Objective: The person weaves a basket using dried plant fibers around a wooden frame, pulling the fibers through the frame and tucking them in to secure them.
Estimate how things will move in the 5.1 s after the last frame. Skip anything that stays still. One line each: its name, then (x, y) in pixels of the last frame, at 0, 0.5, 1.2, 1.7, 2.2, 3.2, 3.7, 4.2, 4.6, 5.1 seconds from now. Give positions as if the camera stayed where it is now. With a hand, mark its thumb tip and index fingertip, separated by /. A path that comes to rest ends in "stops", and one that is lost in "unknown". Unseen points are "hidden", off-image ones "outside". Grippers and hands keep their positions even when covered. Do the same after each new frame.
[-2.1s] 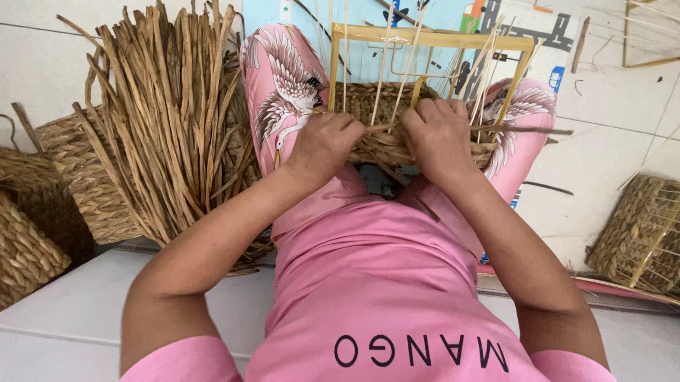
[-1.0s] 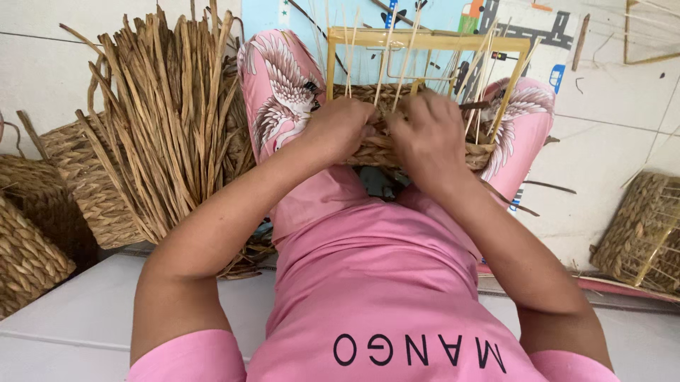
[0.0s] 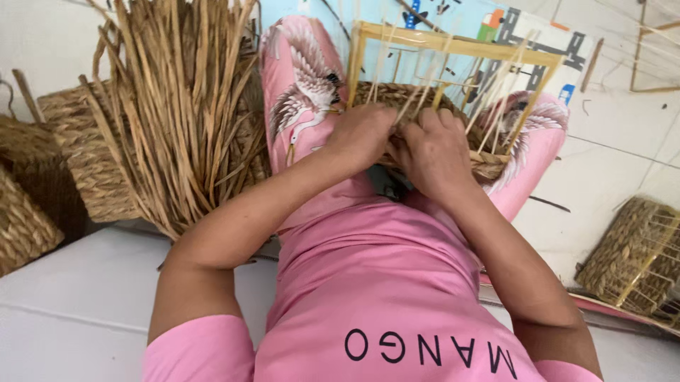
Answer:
partly woven basket with yellow frame: (441, 106) (438, 103) (433, 102) (427, 101) (435, 109) (436, 109) (436, 105) (432, 101) (434, 103) (443, 102)
long dried fiber strand: hidden hidden hidden hidden (225, 84) (466, 167) (479, 154) (492, 150) (497, 183) (453, 180)
left hand: (383, 129)/(388, 126) (181, 93)/(182, 93) (174, 116)/(173, 122) (187, 117)/(177, 120) (273, 76)/(276, 74) (392, 146)/(387, 139) (371, 148)/(371, 147) (385, 133)/(391, 126) (392, 133)/(388, 126) (397, 125)/(397, 124)
right hand: (399, 143)/(407, 137) (414, 144)/(433, 130) (398, 161)/(407, 152) (389, 167)/(396, 157) (372, 166)/(383, 131) (408, 155)/(409, 148) (383, 140)/(388, 132) (407, 172)/(415, 160) (414, 136)/(411, 120) (433, 150)/(431, 128)

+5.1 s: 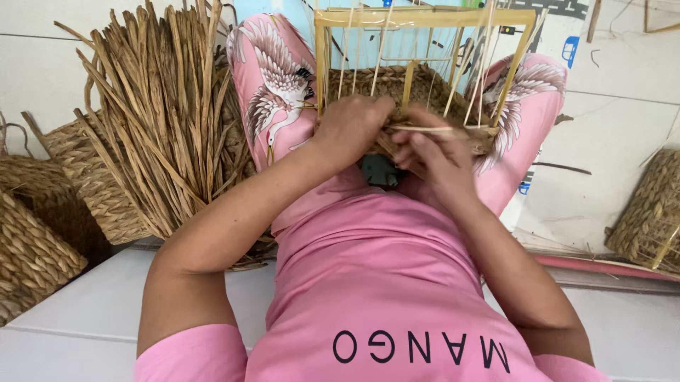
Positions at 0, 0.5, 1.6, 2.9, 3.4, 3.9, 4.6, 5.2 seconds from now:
partly woven basket with yellow frame: (416, 85) (408, 87) (408, 90) (409, 89) (408, 92) (407, 86) (404, 89) (402, 94)
long dried fiber strand: (444, 162) (405, 165) (482, 70) (341, 41) (364, 90) (408, 102) (552, 137) (526, 128)
left hand: (380, 115)/(381, 113) (379, 119)/(374, 119) (388, 122)/(396, 107) (391, 124)/(390, 118) (391, 122)/(390, 115) (389, 122)/(389, 115) (405, 120)/(410, 115) (410, 119)/(409, 117)
right hand: (415, 136)/(410, 113) (414, 136)/(419, 132) (416, 116)/(414, 114) (439, 125)/(449, 130) (458, 134)/(475, 132) (482, 122)/(495, 115) (632, 150)/(603, 150) (454, 118)/(454, 112)

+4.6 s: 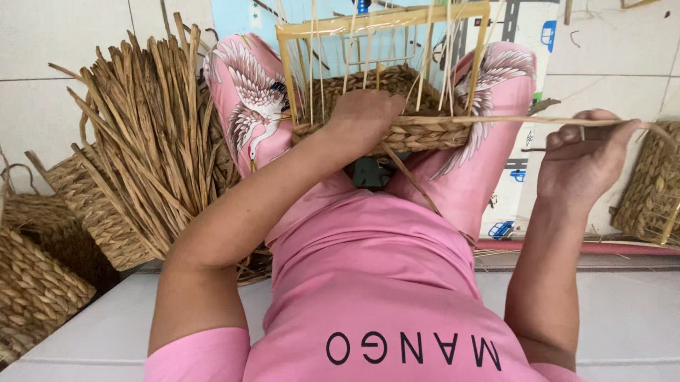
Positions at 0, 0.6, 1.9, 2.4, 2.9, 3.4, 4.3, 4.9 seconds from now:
long dried fiber strand: (531, 120) (501, 113) (432, 192) (427, 180) stops
long dried fiber strand: hidden hidden hidden hidden hidden hidden (381, 128) (455, 123)
left hand: (386, 115)/(391, 110) (391, 114)/(391, 112) (399, 116)/(402, 112) (196, 119)/(189, 118) (190, 124)/(187, 126) (159, 155)/(161, 153) (292, 122)/(298, 118) (349, 126)/(350, 120)
right hand: (615, 126)/(587, 128) (431, 110)/(429, 104) (435, 129)/(444, 128) (435, 123)/(452, 119) (430, 132)/(439, 128) (429, 136)/(439, 133) (466, 119)/(461, 128) (454, 154)/(467, 142)

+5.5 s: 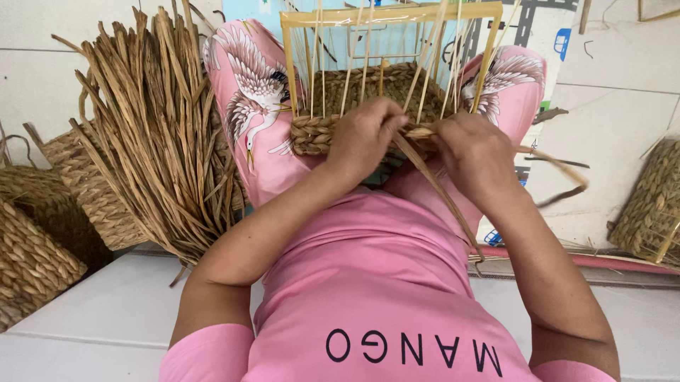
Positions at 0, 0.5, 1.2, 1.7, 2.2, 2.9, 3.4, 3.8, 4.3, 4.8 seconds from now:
long dried fiber strand: (515, 150) (530, 135) (519, 135) (499, 68) (516, 149) (553, 102) (489, 50) (489, 50) (508, 127) (538, 121)
left hand: (408, 126)/(400, 125) (392, 142)/(392, 139) (412, 134)/(415, 125) (410, 119)/(405, 118) (415, 123)/(415, 124) (433, 127)/(433, 121) (429, 130)/(430, 119) (432, 138)/(428, 130) (433, 117)/(432, 113) (430, 127)/(430, 110)
right hand: (431, 139)/(431, 131) (401, 134)/(405, 122) (445, 128)/(445, 123) (425, 117)/(420, 115) (432, 131)/(436, 118) (473, 120)/(477, 119) (441, 103)/(445, 88) (432, 109)/(441, 107) (495, 125)/(468, 120) (507, 124)/(498, 128)

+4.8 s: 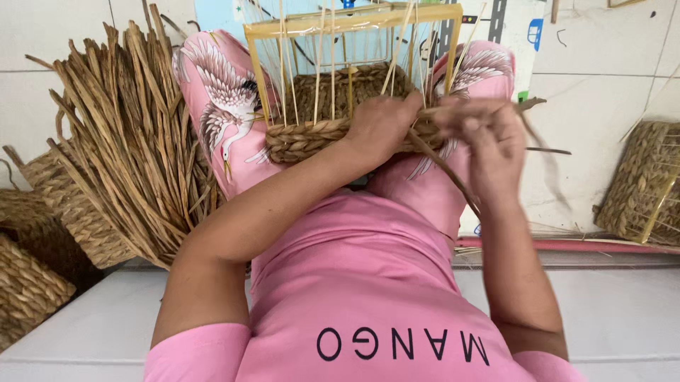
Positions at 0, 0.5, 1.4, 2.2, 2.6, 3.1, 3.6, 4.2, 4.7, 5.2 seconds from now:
partly woven basket with yellow frame: (354, 85) (351, 89) (346, 92) (343, 93) (342, 95) (342, 92) (336, 93) (341, 90) (339, 88) (338, 82)
long dried fiber strand: (510, 111) (472, 130) (548, 152) (535, 144) (530, 96) (465, 42) (416, 43) (499, 71) (518, 87) (495, 131)
left hand: (407, 125)/(405, 108) (414, 114)/(410, 101) (416, 127)/(416, 119) (420, 108)/(422, 102) (431, 121)/(424, 115) (426, 117)/(428, 105) (416, 118)/(415, 113) (420, 118)/(417, 115) (449, 103)/(450, 101) (438, 121)/(438, 114)
right hand: (478, 117)/(469, 121) (442, 135)/(449, 127) (422, 112)/(426, 105) (448, 137)/(454, 124) (453, 116)/(462, 106) (448, 79)/(452, 63) (449, 93)/(446, 79) (525, 84)/(540, 62) (563, 97)/(552, 98) (466, 134)/(463, 125)

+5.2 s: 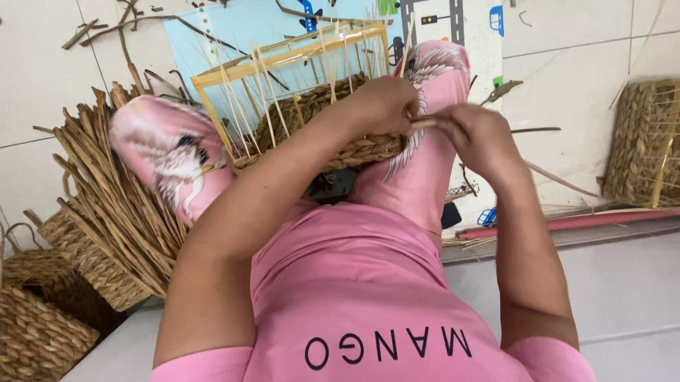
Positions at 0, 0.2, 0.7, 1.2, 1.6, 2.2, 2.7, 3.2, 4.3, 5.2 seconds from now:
partly woven basket with yellow frame: (306, 104) (297, 107) (323, 123) (359, 102) (351, 105) (351, 106) (357, 107) (356, 119) (357, 112) (351, 114)
long dried fiber strand: (467, 127) (480, 139) (415, 167) (379, 173) (325, 116) (358, 121) (359, 129) (361, 137) (404, 100) (379, 86)
left hand: (410, 125)/(410, 118) (407, 133)/(390, 126) (240, 194)/(239, 180) (238, 165)/(239, 165) (254, 162)/(248, 153) (268, 158)/(265, 154) (260, 156)/(258, 148) (277, 164)/(277, 159) (292, 171)/(278, 160) (294, 162)/(295, 157)
right hand: (438, 134)/(434, 125) (425, 113)/(423, 105) (523, 33)/(535, 12) (499, 53)/(491, 47) (400, 110)/(404, 93) (274, 173)/(266, 161) (292, 174)/(298, 164) (289, 175)/(285, 170) (303, 174)/(291, 177) (313, 159)/(313, 155)

